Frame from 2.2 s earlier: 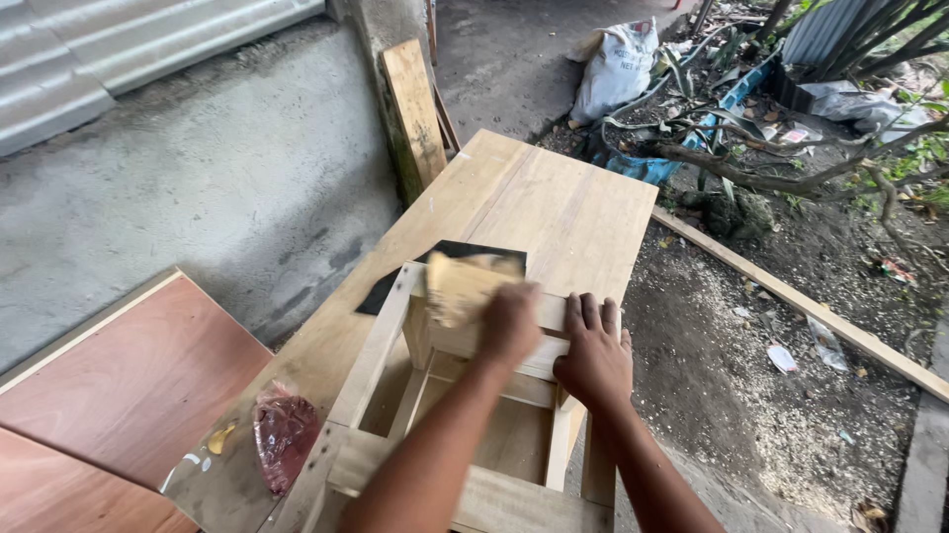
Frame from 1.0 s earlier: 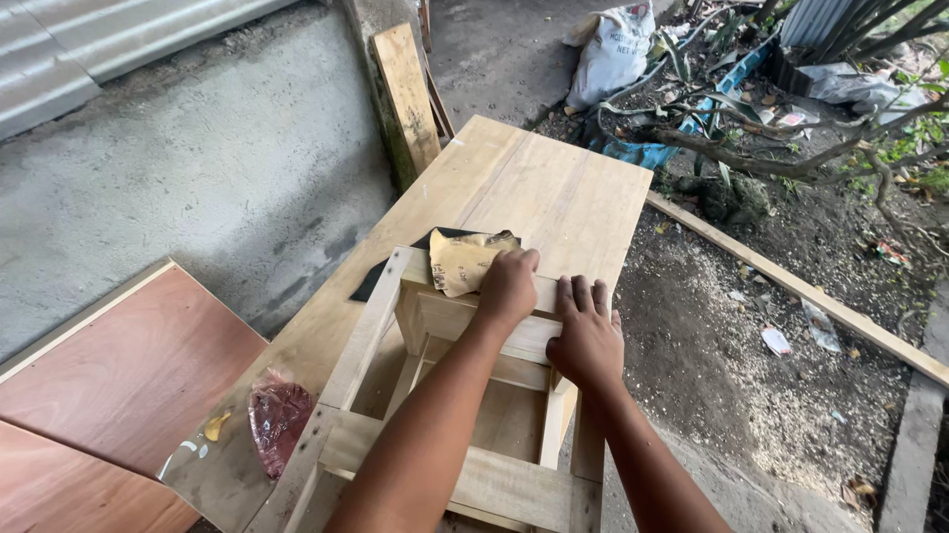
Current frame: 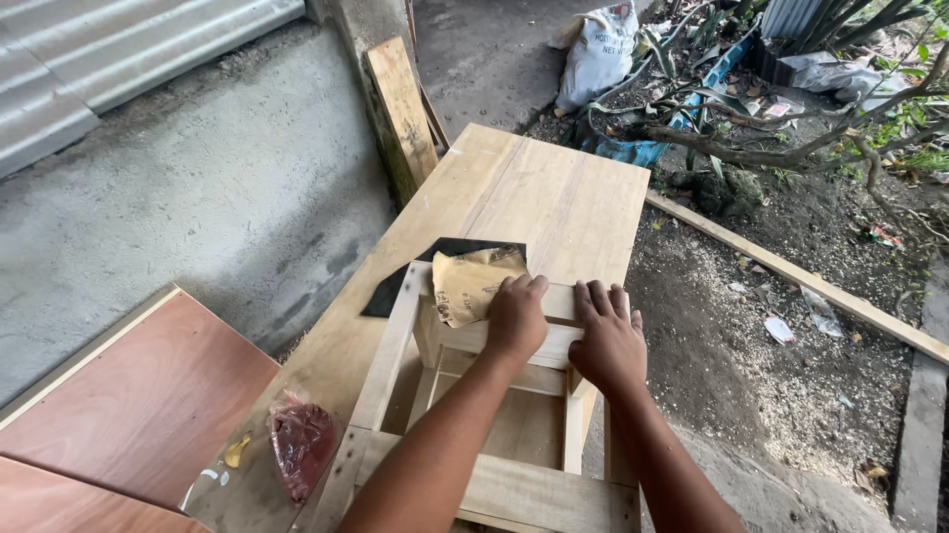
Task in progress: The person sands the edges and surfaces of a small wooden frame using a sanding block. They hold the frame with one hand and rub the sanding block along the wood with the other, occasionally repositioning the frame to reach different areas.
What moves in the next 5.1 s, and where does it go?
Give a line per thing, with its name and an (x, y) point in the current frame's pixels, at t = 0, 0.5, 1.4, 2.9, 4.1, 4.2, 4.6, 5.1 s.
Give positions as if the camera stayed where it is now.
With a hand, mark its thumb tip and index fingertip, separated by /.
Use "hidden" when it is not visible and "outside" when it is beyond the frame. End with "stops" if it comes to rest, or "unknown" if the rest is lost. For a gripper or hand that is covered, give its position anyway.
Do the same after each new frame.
tan-backed sandpaper piece: (473, 284) (491, 283) (416, 289) (394, 263) (388, 307) (378, 319) (392, 310) (390, 320)
small wooden stool frame: (492, 412) (496, 411) (495, 409) (504, 407) (512, 404) (513, 402) (524, 406) (523, 403)
left hand: (522, 303)/(535, 293) (554, 291)/(559, 282) (468, 291)/(470, 277) (453, 267)/(457, 263) (424, 328)/(430, 324) (428, 328)/(434, 324) (429, 342)/(440, 340) (433, 351)/(440, 349)
right hand: (586, 341)/(582, 279) (587, 347)/(583, 282) (566, 344)/(557, 274) (573, 348)/(559, 277) (575, 345)/(560, 279) (577, 347)/(563, 278) (584, 342)/(568, 275) (561, 335)/(563, 275)

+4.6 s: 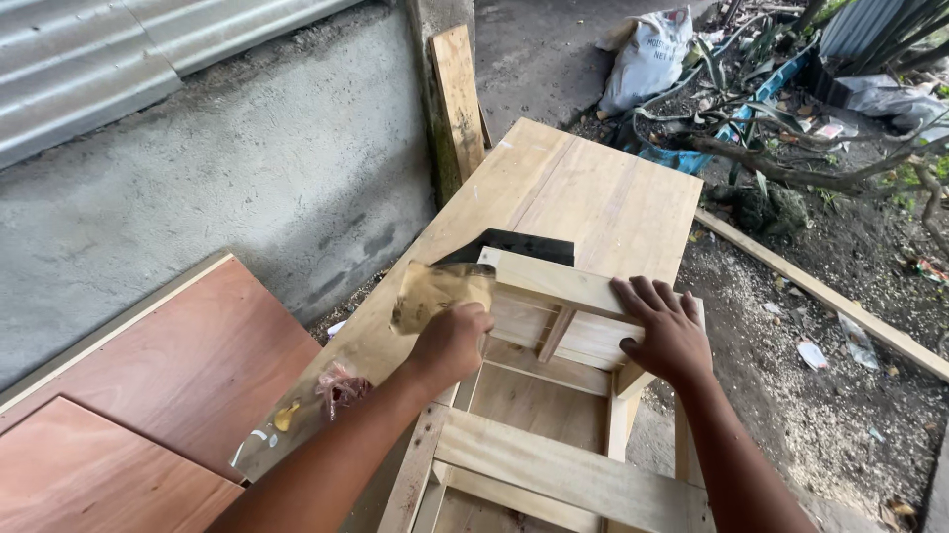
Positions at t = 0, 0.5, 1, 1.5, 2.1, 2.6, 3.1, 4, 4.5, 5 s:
tan-backed sandpaper piece: (440, 295) (436, 305) (471, 312) (485, 308) (494, 324) (489, 348) (483, 333) (515, 249) (541, 258) (530, 296)
small wooden stool frame: (560, 403) (560, 400) (568, 401) (575, 408) (583, 422) (584, 425) (576, 415) (589, 420) (606, 424) (615, 424)
left hand: (474, 330)/(485, 329) (476, 339)/(482, 339) (482, 353)/(504, 297) (491, 315)/(495, 306) (507, 320)/(511, 312) (503, 324)/(503, 325) (483, 353)/(488, 342) (518, 257)/(512, 232) (543, 273)/(527, 239) (536, 293)/(544, 320)
right hand: (627, 345)/(617, 277) (604, 336)/(612, 276) (499, 395)/(499, 369) (494, 405)/(527, 433) (512, 403)/(552, 435) (516, 399)/(544, 424) (509, 394)/(535, 419) (520, 402)/(537, 422) (543, 395)/(567, 439) (550, 380)/(573, 433)

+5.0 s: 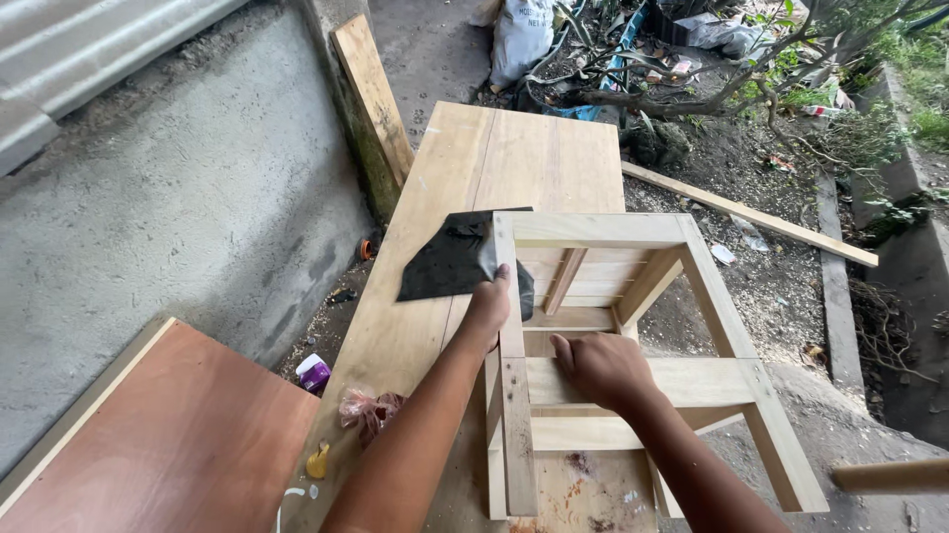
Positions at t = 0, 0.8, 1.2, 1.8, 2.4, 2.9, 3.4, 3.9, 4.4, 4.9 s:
tan-backed sandpaper piece: (501, 271) (482, 295) (489, 300) (495, 324) (498, 272) (500, 245) (501, 257) (501, 286) (493, 287) (485, 278)
small wooden stool frame: (623, 358) (615, 358) (618, 356) (611, 358) (610, 362) (610, 362) (611, 356) (604, 356) (598, 346) (598, 344)
left hand: (507, 266)/(519, 290) (480, 294)/(498, 298) (493, 318)/(495, 314) (487, 359)/(490, 315) (492, 305)/(489, 267) (499, 275)/(488, 245) (496, 286)/(493, 257) (504, 314)/(505, 288) (501, 306)/(496, 285) (498, 294)/(496, 268)
right hand: (553, 340)/(587, 380) (547, 340)/(579, 378) (540, 338)/(569, 376) (534, 338)/(557, 374) (533, 346)/(561, 385) (534, 345)/(558, 380) (537, 344)/(560, 377) (533, 340)/(559, 372) (531, 332)/(551, 360) (528, 335)/(548, 360)

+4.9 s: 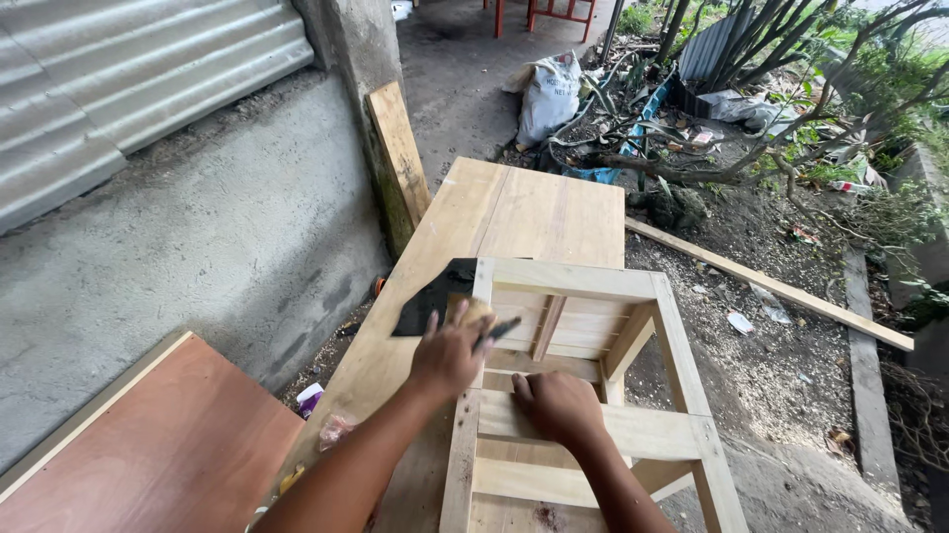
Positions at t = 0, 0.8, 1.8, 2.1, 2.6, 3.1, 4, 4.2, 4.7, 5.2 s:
tan-backed sandpaper piece: (480, 321) (476, 329) (472, 333) (471, 293) (459, 298) (513, 311) (496, 378) (493, 326) (492, 352) (498, 364)
left hand: (491, 337)/(492, 312) (482, 352)/(485, 330) (492, 354)/(470, 355) (485, 315)/(470, 310) (477, 327)/(470, 319) (515, 291)/(509, 289) (475, 340)/(469, 358) stops
right hand: (516, 381)/(536, 408) (516, 382)/(531, 408) (513, 379)/(526, 407) (511, 381)/(524, 407) (507, 382)/(520, 410) (534, 342)/(541, 308) (500, 332)/(482, 336) (497, 325)/(496, 320) (489, 344)/(490, 331) (497, 321)/(483, 338)

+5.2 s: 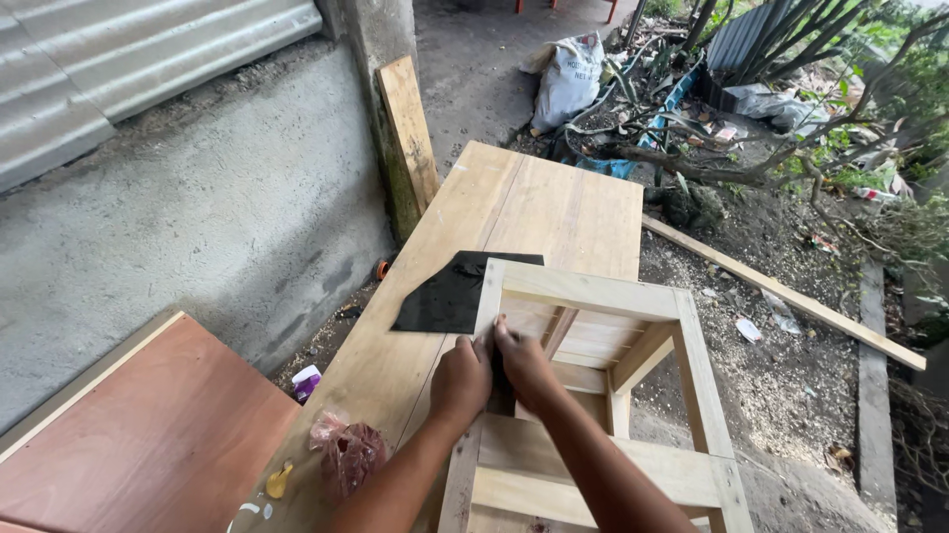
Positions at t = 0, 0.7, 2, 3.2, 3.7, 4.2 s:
tan-backed sandpaper piece: (500, 363) (495, 349) (490, 378) (488, 328) (507, 295) (606, 306)
left hand: (480, 339)/(472, 355) (479, 335)/(474, 352) (473, 328)/(471, 345) (468, 323)/(468, 336) (470, 333)/(471, 349) (486, 314)/(475, 329)
right hand: (501, 319)/(486, 334) (489, 343)/(493, 333) (486, 364)/(495, 386) (487, 312)/(491, 341) (507, 302)/(505, 299) (558, 301)/(549, 299)

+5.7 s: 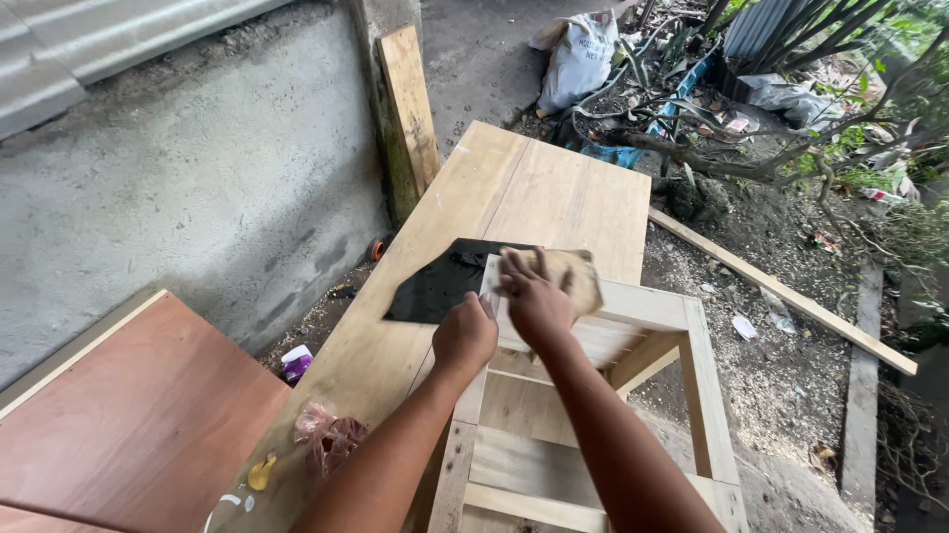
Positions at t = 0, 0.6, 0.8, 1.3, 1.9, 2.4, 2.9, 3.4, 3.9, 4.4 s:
tan-backed sandpaper piece: (558, 280) (560, 289) (606, 293) (598, 290) (614, 296) (592, 291) (636, 292) (529, 266) (682, 330) (709, 383)
left hand: (485, 296)/(476, 311) (483, 295)/(476, 309) (484, 293)/(476, 309) (482, 293)/(476, 308) (481, 291)/(472, 305) (481, 290)/(472, 303) (475, 290)/(469, 302) (483, 288)/(477, 304) (472, 282)/(467, 297) (484, 276)/(479, 286)
right hand: (520, 295)/(504, 275) (511, 307)/(503, 281) (562, 309)/(553, 281) (562, 327)/(543, 295) (563, 308)/(553, 280) (535, 302)/(527, 272) (597, 305)/(582, 283) (502, 286)/(487, 276) (679, 337)/(672, 313) (659, 386)/(662, 355)

